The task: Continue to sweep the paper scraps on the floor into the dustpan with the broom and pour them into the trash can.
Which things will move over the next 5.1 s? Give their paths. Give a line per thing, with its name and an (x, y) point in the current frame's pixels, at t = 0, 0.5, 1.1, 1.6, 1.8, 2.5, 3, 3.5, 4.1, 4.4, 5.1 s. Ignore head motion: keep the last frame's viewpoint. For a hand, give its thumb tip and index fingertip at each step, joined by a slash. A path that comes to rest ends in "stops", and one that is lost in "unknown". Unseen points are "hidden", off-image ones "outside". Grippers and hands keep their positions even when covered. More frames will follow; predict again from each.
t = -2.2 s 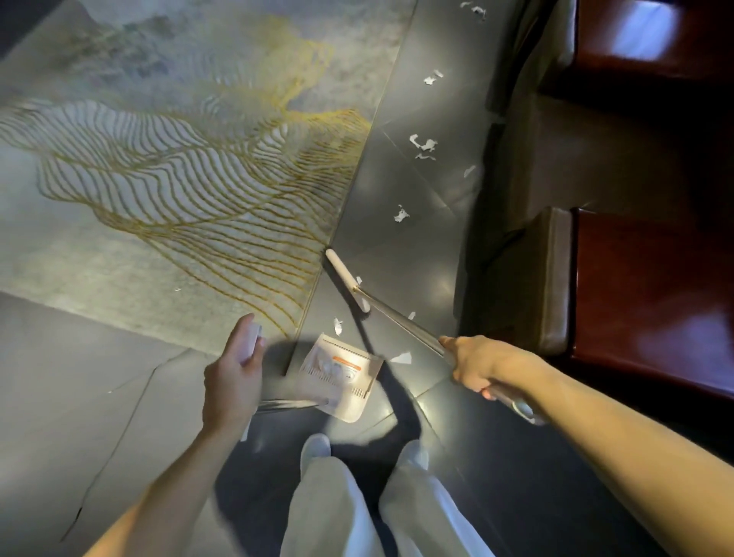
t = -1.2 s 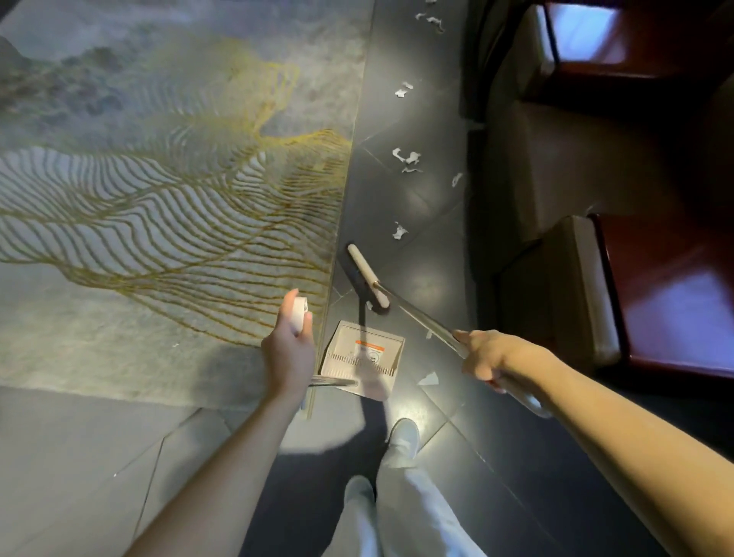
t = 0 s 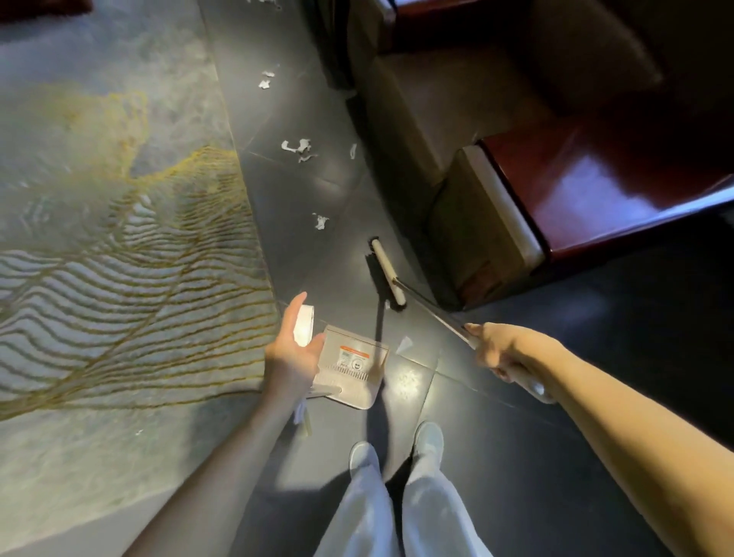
broom with metal handle: (442, 317) (444, 384) (470, 377) (471, 381) (438, 402) (462, 536) outside outside outside outside outside
beige long-handled dustpan: (347, 368) (359, 383) (378, 375) (368, 387) (369, 396) outside outside outside outside outside outside
flat triangular paper scrap: (404, 345) (404, 345) (404, 345) (404, 345) (398, 358) (373, 415) (298, 527) outside (104, 523) (102, 514) hidden
left hand: (318, 335)/(305, 296) (340, 332)/(328, 293) (341, 327)/(350, 284) (330, 344)/(339, 306) (335, 345)/(344, 310) outside/(292, 550) outside outside outside outside outside
right hand: (489, 368)/(471, 360) (532, 437)/(484, 391) (505, 442)/(488, 404) (514, 454)/(494, 400) (476, 471)/(459, 424) outside/(482, 544) outside outside outside outside outside

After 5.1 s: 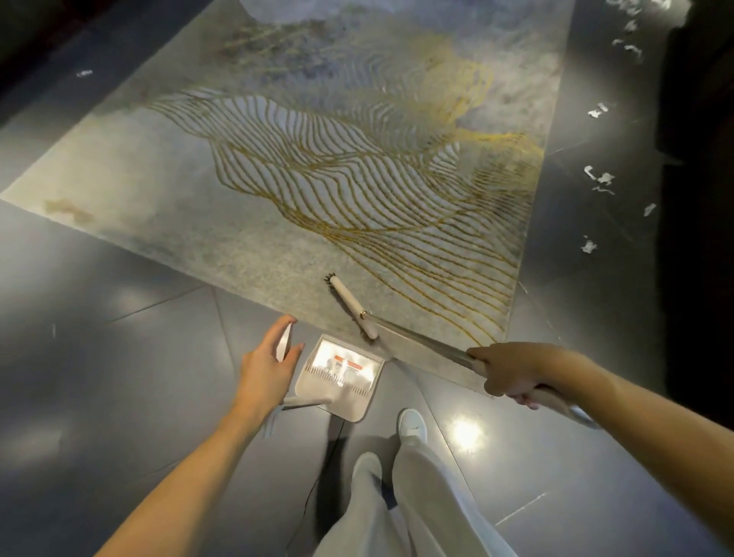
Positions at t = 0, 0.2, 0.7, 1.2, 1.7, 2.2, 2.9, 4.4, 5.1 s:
broom with metal handle: (432, 345) (432, 322) (416, 358) (383, 371) (410, 381) (389, 423) (627, 344) outside outside
beige long-handled dustpan: (338, 378) (332, 385) (331, 372) (320, 377) (330, 392) (333, 419) (530, 316) outside outside
left hand: (297, 342)/(296, 318) (294, 347)/(289, 325) (294, 325)/(292, 303) (283, 326)/(286, 306) (283, 341)/(292, 318) (285, 357)/(294, 336) (507, 271)/(517, 245) outside outside
right hand: (493, 384)/(469, 365) (482, 358)/(468, 342) (480, 389)/(456, 377) (434, 414)/(415, 395) (463, 445)/(453, 400) (444, 476)/(429, 462) (684, 414)/(647, 383) outside outside

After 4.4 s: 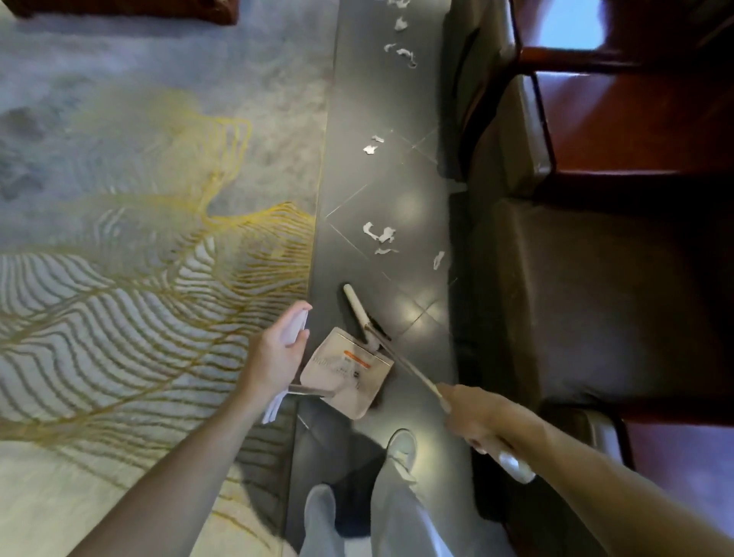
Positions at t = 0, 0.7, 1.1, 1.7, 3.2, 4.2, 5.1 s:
broom with metal handle: (411, 369) (489, 242) (463, 211) (440, 137) outside (432, 10) outside
beige long-handled dustpan: (345, 373) (385, 253) (375, 214) (372, 180) (380, 11) (378, 5) outside
left hand: (302, 332)/(307, 308) (347, 215)/(356, 194) (342, 177)/(349, 158) (339, 149)/(342, 131) outside outside outside
right hand: (450, 418)/(435, 396) (517, 292)/(505, 268) (482, 240)/(474, 241) (467, 159)/(457, 155) (447, 3)/(438, 8) (454, 13)/(447, 26) outside

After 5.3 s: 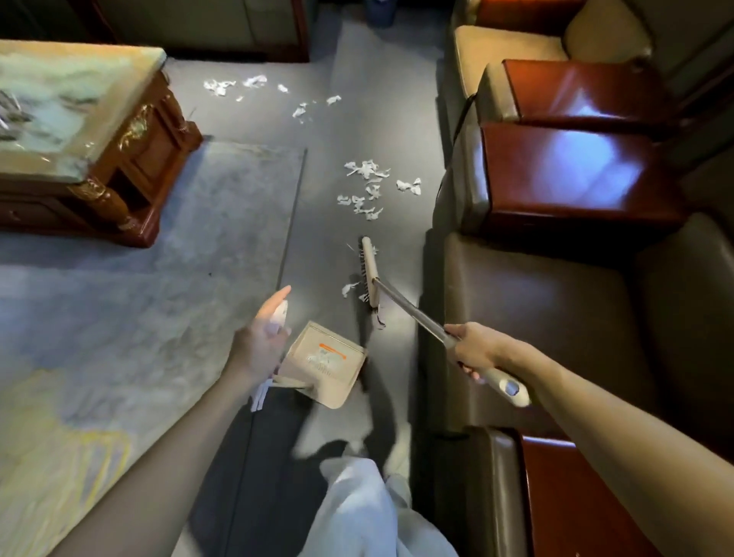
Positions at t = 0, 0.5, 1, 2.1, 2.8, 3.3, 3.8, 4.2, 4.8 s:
broom with metal handle: (421, 317) (401, 278) (397, 292) (388, 221) (405, 165) (404, 96) (377, 92) (389, 92) (434, 74)
beige long-handled dustpan: (322, 364) (323, 289) (318, 286) (312, 235) (355, 166) (343, 115) (333, 86) (335, 86) (353, 89)
pile of shredded paper: (365, 187) (365, 187) (365, 187) (365, 187) (365, 187) (365, 187) (365, 187) (362, 160) (356, 86)
left hand: (283, 327)/(291, 284) (277, 264)/(274, 222) (279, 264)/(278, 228) (275, 219)/(281, 193) (312, 143)/(315, 125) (309, 96)/(311, 79) (301, 73)/(304, 59) (311, 67)/(316, 53) (318, 78)/(324, 64)
right hand: (456, 353)/(441, 338) (437, 310)/(423, 293) (461, 314)/(425, 291) (449, 244)/(418, 222) (455, 171)/(427, 168) (436, 108)/(419, 99) (404, 98)/(391, 98) (434, 88)/(412, 90) (460, 80)/(450, 79)

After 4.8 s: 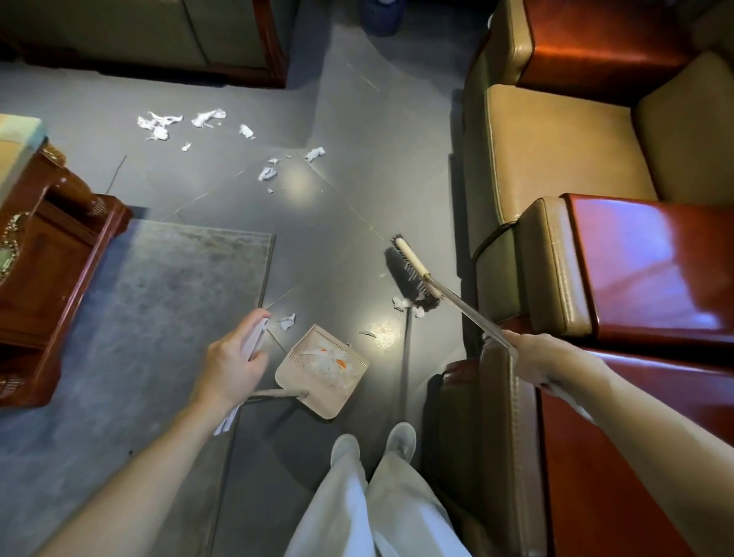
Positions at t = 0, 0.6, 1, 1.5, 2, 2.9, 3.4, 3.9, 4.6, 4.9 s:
broom with metal handle: (473, 315) (396, 396) (367, 341) (316, 275) (325, 320) (338, 95) (347, 101) (285, 27) (318, 28) (329, 7)
beige long-handled dustpan: (321, 372) (309, 385) (273, 403) (240, 375) (243, 329) (298, 138) (282, 119) (265, 75) (279, 49) (282, 35)
pile of shredded paper: (328, 363) (312, 371) (302, 377) (288, 366) (296, 320) (310, 248) (302, 229) (294, 211) (294, 196) (294, 190)
left hand: (253, 354)/(267, 317) (249, 365)/(260, 326) (198, 411)/(198, 368) (165, 376)/(156, 336) (179, 308)/(178, 271) (249, 126)/(241, 99) (248, 115)/(241, 90) (227, 74)/(214, 47) (238, 49)/(229, 22) (246, 35)/(239, 5)
right hand: (523, 366)/(500, 328) (465, 454)/(425, 399) (431, 386)/(396, 342) (360, 291)/(345, 278) (393, 343)/(355, 316) (378, 101)/(357, 103) (396, 91)/(365, 100) (324, 23)/(311, 38) (361, 4)/(335, 24) outside/(349, 4)

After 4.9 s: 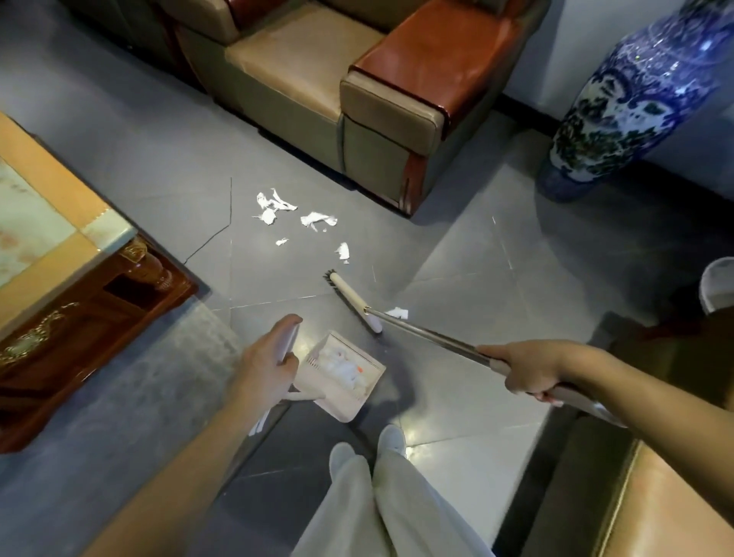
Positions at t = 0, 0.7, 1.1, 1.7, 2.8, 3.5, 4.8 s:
broom with metal handle: (436, 339) (417, 386) (415, 294) (364, 132) (314, 94) (293, 133) (403, 209)
beige long-handled dustpan: (338, 377) (337, 378) (333, 321) (348, 196) (291, 167) (272, 156) (437, 309)
pile of shredded paper: (342, 364) (338, 328) (336, 309) (341, 189) (283, 162) (265, 152) (429, 307)
left hand: (292, 354)/(302, 320) (322, 333)/(326, 308) (299, 287)/(294, 263) (316, 195)/(302, 177) (257, 174)/(242, 157) (231, 180)/(212, 153) (425, 358)/(399, 363)
right hand: (514, 379)/(468, 346) (476, 428)/(436, 390) (487, 322)/(442, 302) (407, 131)/(390, 135) (361, 83)/(356, 96) (333, 105)/(318, 125) (437, 154)/(418, 181)

